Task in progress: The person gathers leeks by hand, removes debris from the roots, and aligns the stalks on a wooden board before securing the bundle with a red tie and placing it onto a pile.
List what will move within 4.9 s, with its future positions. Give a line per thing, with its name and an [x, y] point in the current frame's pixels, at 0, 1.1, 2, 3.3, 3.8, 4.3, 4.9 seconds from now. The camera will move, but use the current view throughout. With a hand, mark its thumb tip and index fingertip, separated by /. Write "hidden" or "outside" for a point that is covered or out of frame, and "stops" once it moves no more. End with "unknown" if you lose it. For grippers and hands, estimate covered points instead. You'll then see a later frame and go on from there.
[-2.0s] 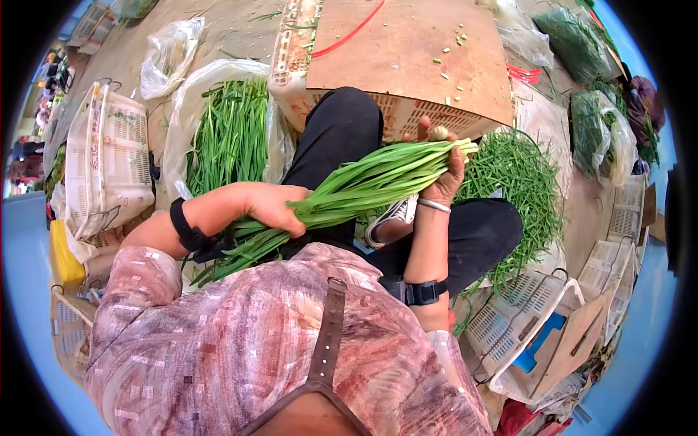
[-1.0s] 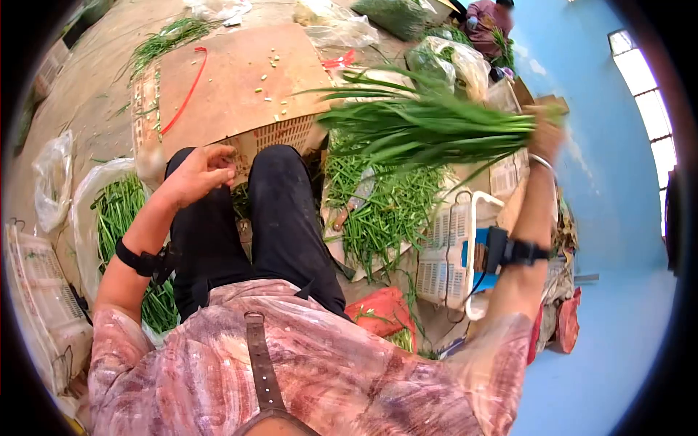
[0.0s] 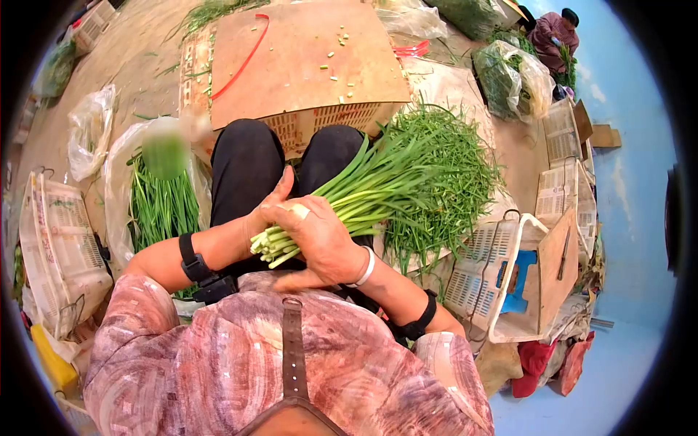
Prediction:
bunch of green leeks: [365, 194] [356, 153] [320, 72] [325, 78] stops
left hand: [285, 166]/[329, 204] [310, 229]/[330, 209] [341, 119]/[348, 120] [347, 122]/[355, 114] [349, 126]/[356, 119] [336, 115]/[354, 117] [334, 117]/[351, 121]
right hand: [281, 273]/[273, 204] [390, 210]/[378, 209] [369, 119]/[364, 118] [356, 121]/[355, 114] [351, 55]/[349, 51] [380, 45]/[382, 40] [352, 44]/[345, 44]

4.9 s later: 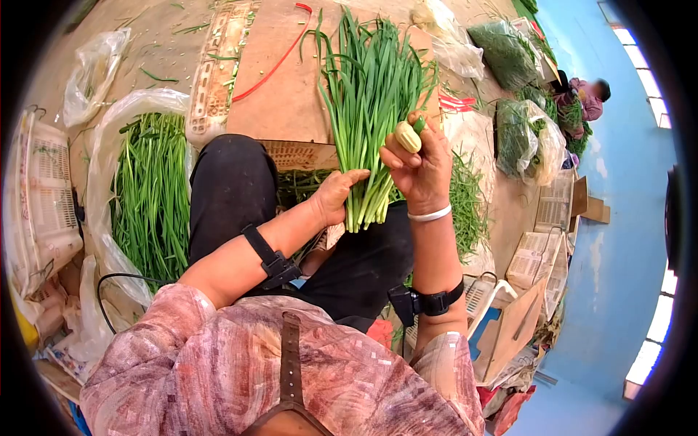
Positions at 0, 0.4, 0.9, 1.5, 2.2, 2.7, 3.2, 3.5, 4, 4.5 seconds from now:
bunch of green leeks: [368, 118] [364, 115] [365, 117] [373, 120] [369, 117] [380, 120] [391, 122] [466, 252] [391, 256] [374, 248]
left hand: [366, 168]/[380, 175] [366, 164]/[375, 169] [371, 172]/[375, 171] [366, 156]/[389, 169] [376, 178]/[379, 178] [398, 170]/[407, 174] [393, 188]/[398, 186] [380, 289]/[388, 281] [293, 285]/[297, 280] [308, 259]/[295, 265]
right hand: [426, 116]/[420, 115] [415, 122]/[405, 120] [418, 130]/[402, 127] [519, 142]/[510, 132] [530, 140]/[533, 134] [355, 213]/[402, 177] [382, 229]/[419, 191] [378, 334]/[403, 280] [314, 288]/[317, 229] [327, 244]/[322, 217]

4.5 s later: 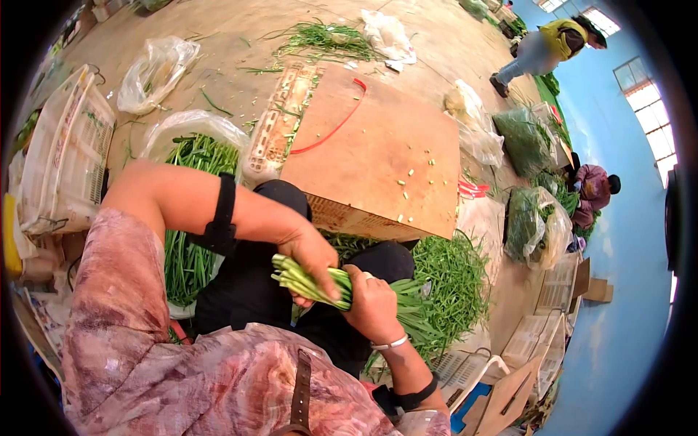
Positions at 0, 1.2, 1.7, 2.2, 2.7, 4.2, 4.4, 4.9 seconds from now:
bunch of green leeks: [387, 300] [389, 140] [381, 143] [377, 140] [386, 143] stops
bunch of green leeks: hidden hidden hidden hidden hidden [193, 192] [209, 191] [212, 191]
left hand: [334, 295]/[320, 300] [368, 170]/[347, 141] [349, 122]/[344, 96] [222, 140]/[209, 126] [241, 166]/[231, 151] [203, 179]/[193, 150] [217, 189]/[201, 154] [185, 179]/[185, 162]
right hand: [349, 290]/[350, 265] [352, 138]/[359, 98] [350, 138]/[359, 101] [350, 144]/[359, 101] [386, 167]/[408, 131] [176, 184]/[198, 149] [188, 190]/[210, 153] [206, 175]/[210, 164]

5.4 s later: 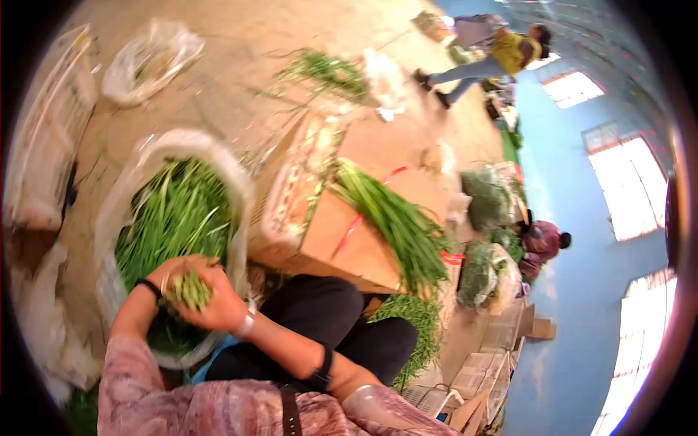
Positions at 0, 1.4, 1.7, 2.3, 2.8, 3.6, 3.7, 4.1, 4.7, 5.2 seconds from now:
bunch of green leeks: [185, 305] [387, 394] [393, 380] [444, 381] [505, 380] [439, 366] [436, 364] [433, 368] [429, 365] [408, 368]
left hand: [215, 246]/[223, 256] [354, 399]/[370, 410] [349, 395]/[371, 402] [385, 313]/[406, 326] [489, 339]/[499, 232] [385, 364]/[430, 346] [402, 375]/[432, 351] [394, 382]/[412, 384] [390, 402]/[394, 380] [385, 402]/[386, 387]
right hand: [178, 298]/[179, 282] [485, 358]/[481, 345] [477, 343]/[473, 332] [530, 389]/[536, 378] [578, 366]/[586, 348] [537, 306]/[535, 289] [530, 299]/[525, 282] [512, 315]/[509, 300] [502, 346]/[493, 310] [464, 344]/[462, 332]

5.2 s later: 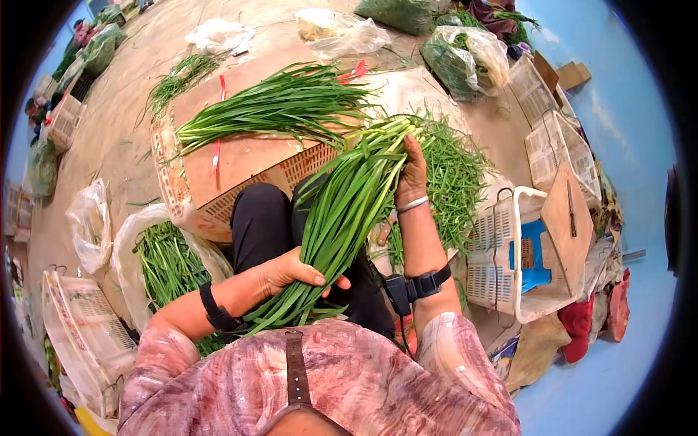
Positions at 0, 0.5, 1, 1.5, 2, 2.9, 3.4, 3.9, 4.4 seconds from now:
bunch of green leeks: [340, 218] [322, 206] [304, 210] [302, 213] [300, 212] [301, 214] [303, 215] [311, 215] [315, 212]
left hand: [323, 281]/[345, 257] [306, 260]/[332, 241] [285, 246]/[287, 256] [279, 245]/[283, 256] [274, 244]/[283, 257] [280, 252]/[303, 246] [286, 262]/[306, 247] [306, 269]/[310, 252] [299, 262]/[303, 228]
right hand: [409, 133]/[394, 124] [409, 148]/[401, 145] [427, 172]/[422, 171] [439, 172]/[438, 172] [376, 186]/[371, 189] [389, 183]/[384, 184] [376, 202]/[372, 200] [362, 158]/[376, 134] [370, 165]/[376, 151]

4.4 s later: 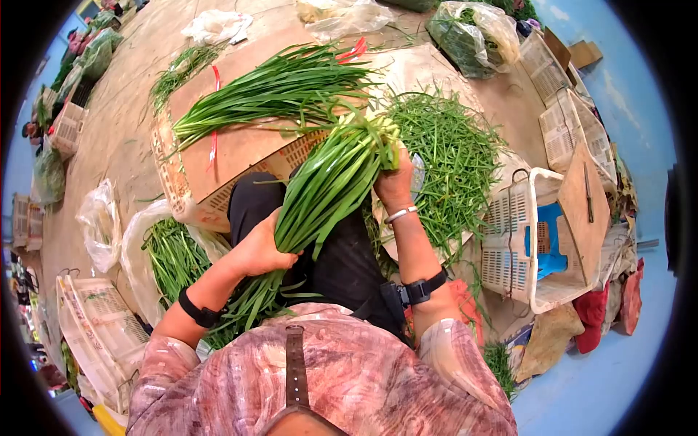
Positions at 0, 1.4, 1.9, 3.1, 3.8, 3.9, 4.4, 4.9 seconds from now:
bunch of green leeks: [314, 202] [311, 211] [309, 203] [305, 192] [307, 190] [306, 190] [307, 190] [312, 181]
left hand: [299, 255]/[302, 219] [286, 273]/[293, 258] [278, 247]/[282, 227] [276, 232]/[271, 214] [275, 235]/[273, 216] [275, 235]/[273, 216] [275, 234]/[271, 217] [251, 209]/[248, 182]
right hand: [373, 148]/[378, 133] [408, 143]/[421, 127] [410, 158]/[408, 153] [431, 135]/[429, 130] [425, 147]/[428, 134] [420, 165]/[428, 141] [435, 167]/[444, 161] [399, 133]/[407, 116]

